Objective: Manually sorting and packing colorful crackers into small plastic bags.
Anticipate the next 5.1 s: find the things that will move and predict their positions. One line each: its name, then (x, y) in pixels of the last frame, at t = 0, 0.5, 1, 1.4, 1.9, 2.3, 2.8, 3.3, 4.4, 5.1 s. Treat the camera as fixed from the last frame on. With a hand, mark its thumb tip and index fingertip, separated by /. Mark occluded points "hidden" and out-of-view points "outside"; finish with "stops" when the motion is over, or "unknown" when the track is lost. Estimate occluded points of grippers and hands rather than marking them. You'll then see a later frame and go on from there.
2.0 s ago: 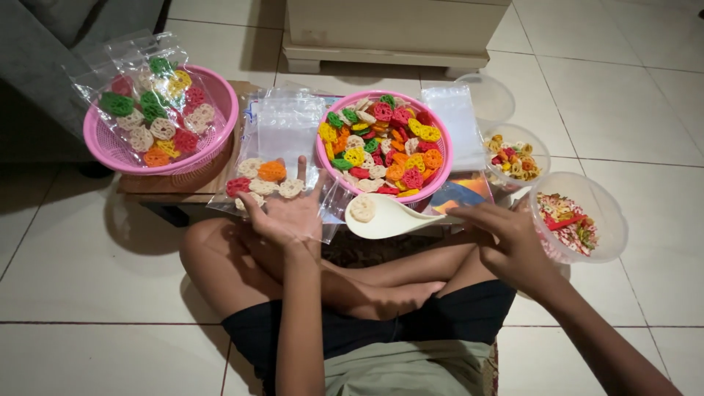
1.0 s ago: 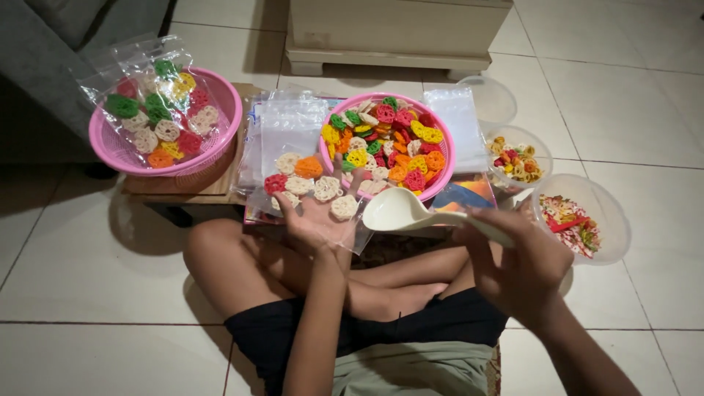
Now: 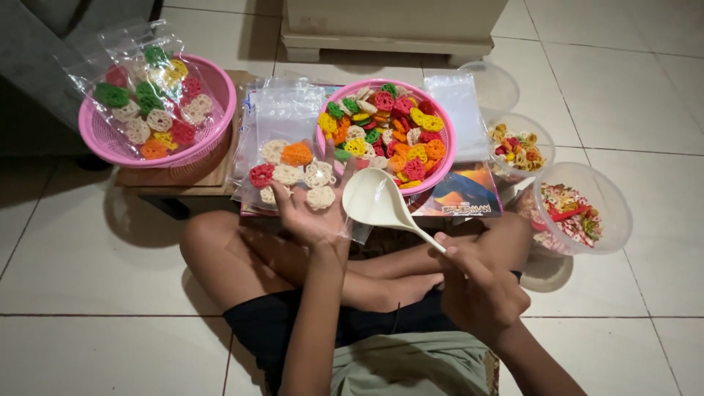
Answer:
white plastic spoon: (387, 208) (375, 208) (423, 209) (434, 227) (430, 220) (411, 161) (378, 156) (376, 152) (396, 204) (382, 203)
clear plastic bag of crackers: (299, 184) (320, 182) (303, 184) (303, 181) (287, 185) (270, 185) (271, 183) (270, 186) (271, 192) (296, 194)
white round cracker: (320, 198) (322, 192) (308, 194) (305, 191) (281, 193) (265, 197) (267, 196) (267, 199) (266, 201) (296, 203)
yellow round cracker: (355, 146) (355, 146) (355, 146) (355, 146) (355, 146) (355, 146) (355, 146) (355, 145) (363, 199) (333, 190)
left hand: (271, 183)/(300, 168) (308, 184)/(334, 152) (314, 182)/(310, 179) (291, 182)/(306, 159) (250, 190)/(270, 145) (217, 191)/(257, 156) (223, 187)/(260, 155) (221, 191)/(259, 157) (218, 201)/(249, 162) (265, 195)/(286, 173)
right hand: (440, 252)/(456, 249) (423, 274)/(435, 257) (495, 260)/(516, 253) (515, 276)/(536, 271) (504, 261)/(511, 255) (441, 186)/(438, 177) (423, 176)/(423, 172) (424, 165)/(426, 162) (482, 214)/(489, 208) (420, 213)/(438, 201)

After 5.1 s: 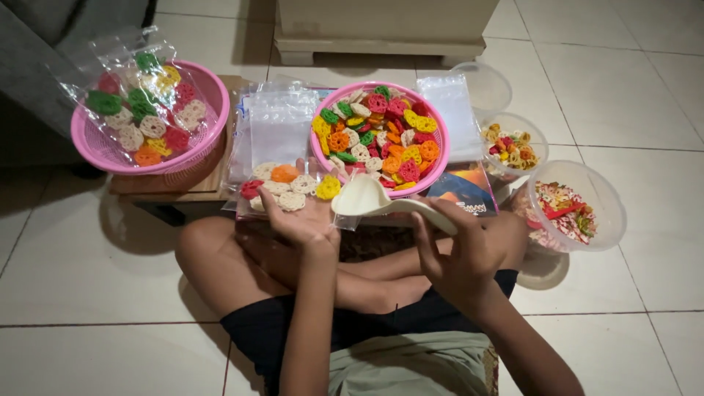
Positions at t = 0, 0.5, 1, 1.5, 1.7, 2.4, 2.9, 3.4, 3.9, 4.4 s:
white plastic spoon: (376, 200) (377, 202) (412, 159) (366, 146) (375, 149) (392, 157) (398, 203) (394, 201) (393, 205) (399, 208)
clear plastic bag of crackers: (290, 192) (291, 191) (240, 193) (240, 191) (241, 192) (251, 194) (266, 192) (270, 190) (279, 188) (286, 187)
white round cracker: (290, 201) (293, 200) (244, 205) (242, 202) (245, 203) (251, 205) (262, 203) (270, 201) (278, 199) (288, 199)
yellow round cracker: (328, 188) (328, 183) (276, 184) (276, 181) (278, 182) (283, 184) (294, 183) (302, 181) (313, 180) (322, 183)
green round cracker: (345, 157) (345, 157) (345, 157) (334, 142) (339, 144) (351, 149) (349, 200) (355, 200) (365, 203) (372, 203)
left hand: (259, 193)/(280, 171) (259, 190)/(282, 165) (202, 202)/(227, 166) (202, 200)/(230, 165) (203, 200)/(231, 165) (211, 202)/(235, 168) (222, 202)/(248, 165) (232, 199)/(254, 163) (245, 196)/(263, 161) (257, 193)/(272, 161)
right hand: (414, 210)/(432, 198) (433, 220)/(454, 207) (457, 179)/(459, 169) (412, 153)/(417, 150) (432, 160)/(438, 160) (459, 171)/(468, 170) (486, 213)/(499, 213) (480, 214)/(491, 213) (474, 214)/(483, 209) (459, 205)/(470, 194)

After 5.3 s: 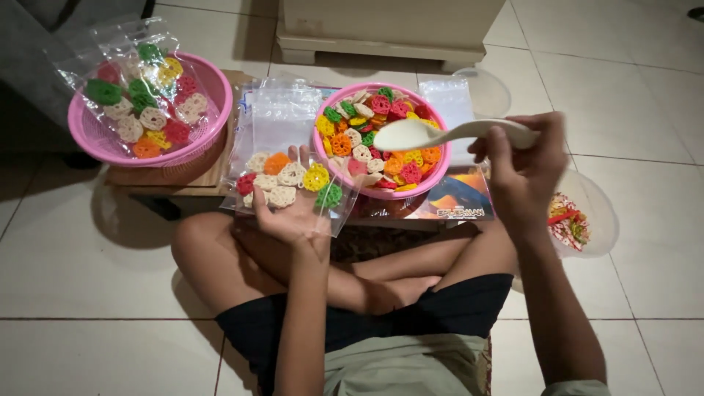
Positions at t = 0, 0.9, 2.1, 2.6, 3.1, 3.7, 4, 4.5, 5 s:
white plastic spoon: (427, 134) (386, 142) stops
clear plastic bag of crackers: (288, 187) (298, 167) (397, 211) (401, 215) (396, 213) (404, 217) (404, 215) (398, 214) (394, 213)
yellow round cracker: (316, 177) (323, 143) (377, 176) (383, 182) (378, 178) (385, 183) (386, 183) (377, 182) (373, 179)
green round cracker: (328, 195) (327, 169) (407, 172) (414, 183) (409, 182) (413, 186) (412, 185) (404, 186) (399, 186)
left hand: (253, 186)/(274, 157) (303, 169)/(304, 162) (380, 176)/(383, 173) (406, 195)/(395, 180) (373, 170)/(382, 174) (389, 178)/(396, 173) (386, 177)/(391, 171) (388, 179)/(392, 173) (387, 181)/(384, 171)
right hand: (497, 125)/(509, 117) (366, 200)/(379, 178) (408, 163)/(407, 157) (412, 166)/(411, 164) (416, 162)/(411, 166) (422, 174)/(422, 169) (427, 180)/(425, 176) (414, 186)/(416, 181) (410, 183)/(409, 181)

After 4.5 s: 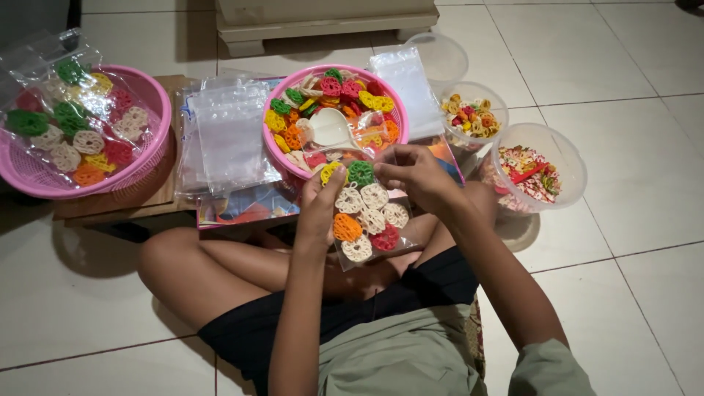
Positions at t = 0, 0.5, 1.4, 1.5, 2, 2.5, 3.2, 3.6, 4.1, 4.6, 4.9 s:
white plastic spoon: (332, 129) (332, 129) (332, 129) (332, 129) (332, 129) (335, 134) (340, 138) (357, 162) (358, 178) (334, 187) (321, 191)
clear plastic bag of crackers: (360, 202) (355, 203) (323, 147) (315, 147) (282, 176) (235, 187) (210, 196) (219, 195) (235, 189) (245, 190) (239, 193)
yellow round cracker: (332, 174) (328, 171) (345, 118) (340, 114) (321, 158) (272, 168) (245, 176) (252, 173) (271, 169) (284, 167) (269, 166)
green round cracker: (361, 173) (355, 175) (350, 137) (340, 136) (309, 180) (259, 191) (237, 199) (245, 197) (262, 193) (276, 194) (262, 194)
white round cracker: hidden hidden hidden hidden hidden hidden (313, 139) (326, 166) (326, 184) (301, 193) (279, 207)
left hand: (343, 169)/(348, 161) (342, 171)/(338, 161) (248, 177)/(286, 151) (246, 188)/(286, 164) (249, 221)/(285, 186) (166, 206)/(196, 160) (141, 223)/(169, 183) (150, 219)/(178, 184) (166, 212)/(195, 173) (188, 215)/(205, 166) (175, 223)/(193, 157)
right hand: (371, 171)/(373, 166) (366, 170)/(366, 167) (374, 159)/(384, 146) (360, 165)/(372, 159) (309, 222)/(318, 225) (368, 171)/(380, 148) (403, 164)/(389, 148) (446, 183)/(423, 167) (445, 182)/(427, 181) (418, 204)/(394, 191) (420, 222)/(399, 201)

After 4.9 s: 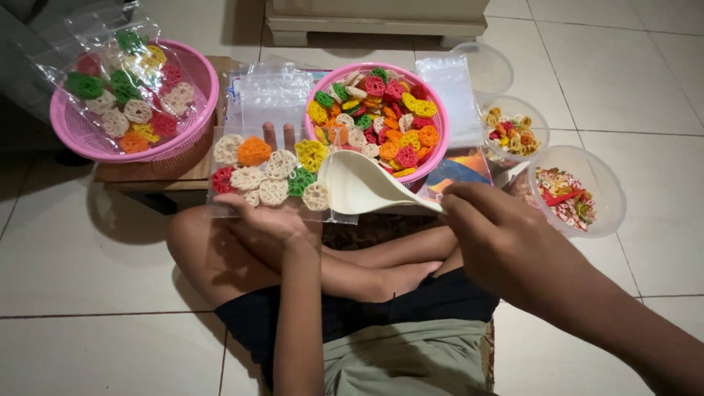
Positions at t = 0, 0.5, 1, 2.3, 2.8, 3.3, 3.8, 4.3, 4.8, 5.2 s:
white plastic spoon: (370, 186) (368, 188) (396, 157) hidden (375, 127) stops
clear plastic bag of crackers: (279, 177) (274, 180) (271, 172) (357, 143) (405, 161) (395, 173) (387, 187) (383, 187) stops
yellow round cracker: (311, 155) (310, 155) (305, 145) hidden (386, 133) (370, 150) (361, 169) (357, 166) (358, 173) (345, 164)
green round cracker: (301, 181) (301, 180) (297, 170) (389, 134) (411, 138) (395, 146) (384, 159) (377, 154) (380, 156) (372, 148)
white round cracker: (316, 197) (306, 198) (302, 187) (403, 133) (427, 128) (411, 157) (402, 169) (395, 157) (403, 156) (396, 156)
left hand: (217, 198)/(240, 136) (215, 201)/(225, 142) (275, 186)/(260, 134) (361, 207)/(339, 158) (388, 184)/(389, 165) (386, 175)/(376, 155) (384, 180)/(368, 159) (380, 172)/(371, 158) (386, 173)/(376, 164) (364, 159)/(365, 159)
right hand: (465, 230)/(448, 206) (467, 229)/(448, 204) (484, 199)/(475, 189) (399, 130)/(402, 137) (417, 131)/(429, 116) (402, 169)/(416, 133) (395, 196)/(401, 156) (399, 178)/(403, 173) (388, 164)/(403, 158) (405, 145)/(396, 152)

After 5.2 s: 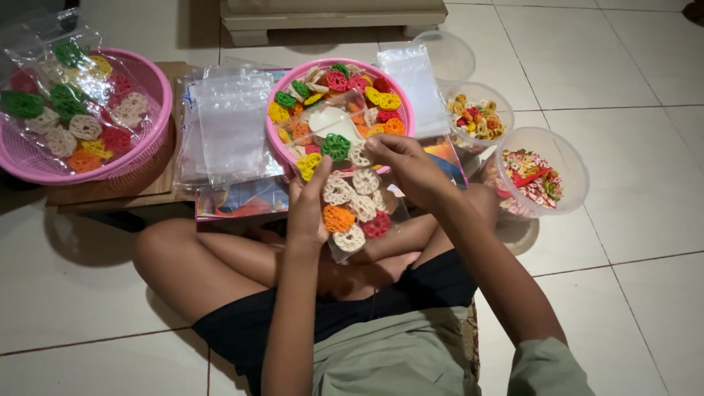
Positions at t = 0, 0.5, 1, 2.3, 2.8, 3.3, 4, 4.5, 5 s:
clear plastic bag of crackers: (348, 185) (347, 197) (343, 199) (342, 209) (345, 210) (345, 212) (346, 208) stops
yellow round cracker: (309, 166) (316, 183) (320, 191) (325, 200) (330, 204) (329, 204) (328, 201) stops
green round cracker: (336, 146) (336, 159) (332, 165) (343, 184) (349, 190) stops
white round cracker: (361, 153) (353, 170) (354, 169) (366, 190) (372, 197) stops
left hand: (327, 160)/(329, 159) (331, 151)/(328, 150) (322, 156)/(314, 156) (335, 168)/(330, 164) (347, 171)/(344, 166) (344, 175)/(342, 168) (337, 163)/(333, 158) (336, 164)/(335, 157) (341, 161)/(339, 160)
right hand: (369, 141)/(361, 149) (361, 155)/(357, 155) (345, 183)/(354, 167) (367, 149)/(364, 150) (364, 156)/(363, 157) (361, 159)/(361, 159) (362, 164)/(360, 159) (366, 160)/(363, 155) (362, 154)/(359, 156)

